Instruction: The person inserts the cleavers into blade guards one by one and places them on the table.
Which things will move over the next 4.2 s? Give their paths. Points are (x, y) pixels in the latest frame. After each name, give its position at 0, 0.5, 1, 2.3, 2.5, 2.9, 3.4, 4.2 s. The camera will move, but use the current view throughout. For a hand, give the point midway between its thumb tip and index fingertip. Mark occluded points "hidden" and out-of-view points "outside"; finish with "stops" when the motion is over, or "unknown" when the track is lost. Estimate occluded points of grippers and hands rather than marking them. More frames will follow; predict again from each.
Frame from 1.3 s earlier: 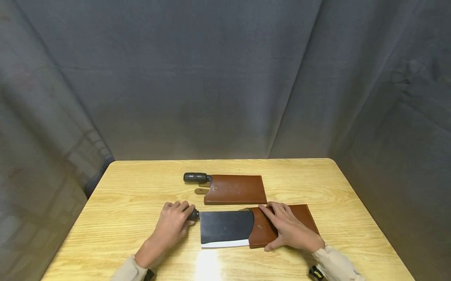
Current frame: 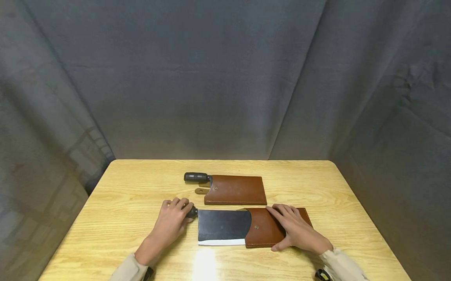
cleaver with dark blade and black handle: (214, 225) (217, 224) (216, 224) (225, 232) (224, 228) (215, 225) stops
brown leather blade guard: (278, 227) (273, 227) (269, 227) (272, 238) (270, 234) (259, 227) (257, 227) (255, 228)
left hand: (194, 213) (196, 212) (195, 213) (208, 220) (208, 218) (198, 215) stops
right hand: (271, 230) (266, 229) (261, 229) (243, 219) (248, 222) (262, 232) (273, 228) (272, 229)

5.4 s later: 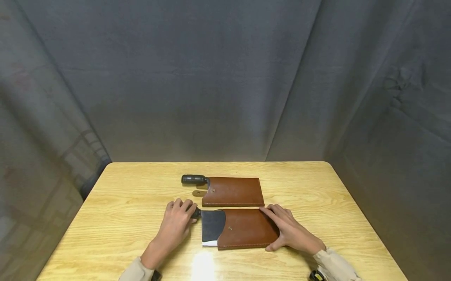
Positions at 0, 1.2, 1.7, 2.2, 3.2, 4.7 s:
cleaver with dark blade and black handle: (212, 225) (208, 224) (208, 224) (207, 223) (206, 216) (203, 218)
brown leather blade guard: (249, 229) (241, 228) (241, 229) (237, 230) (231, 228) (230, 230)
right hand: (266, 230) (259, 230) (256, 232) (249, 233) (244, 231) (242, 232)

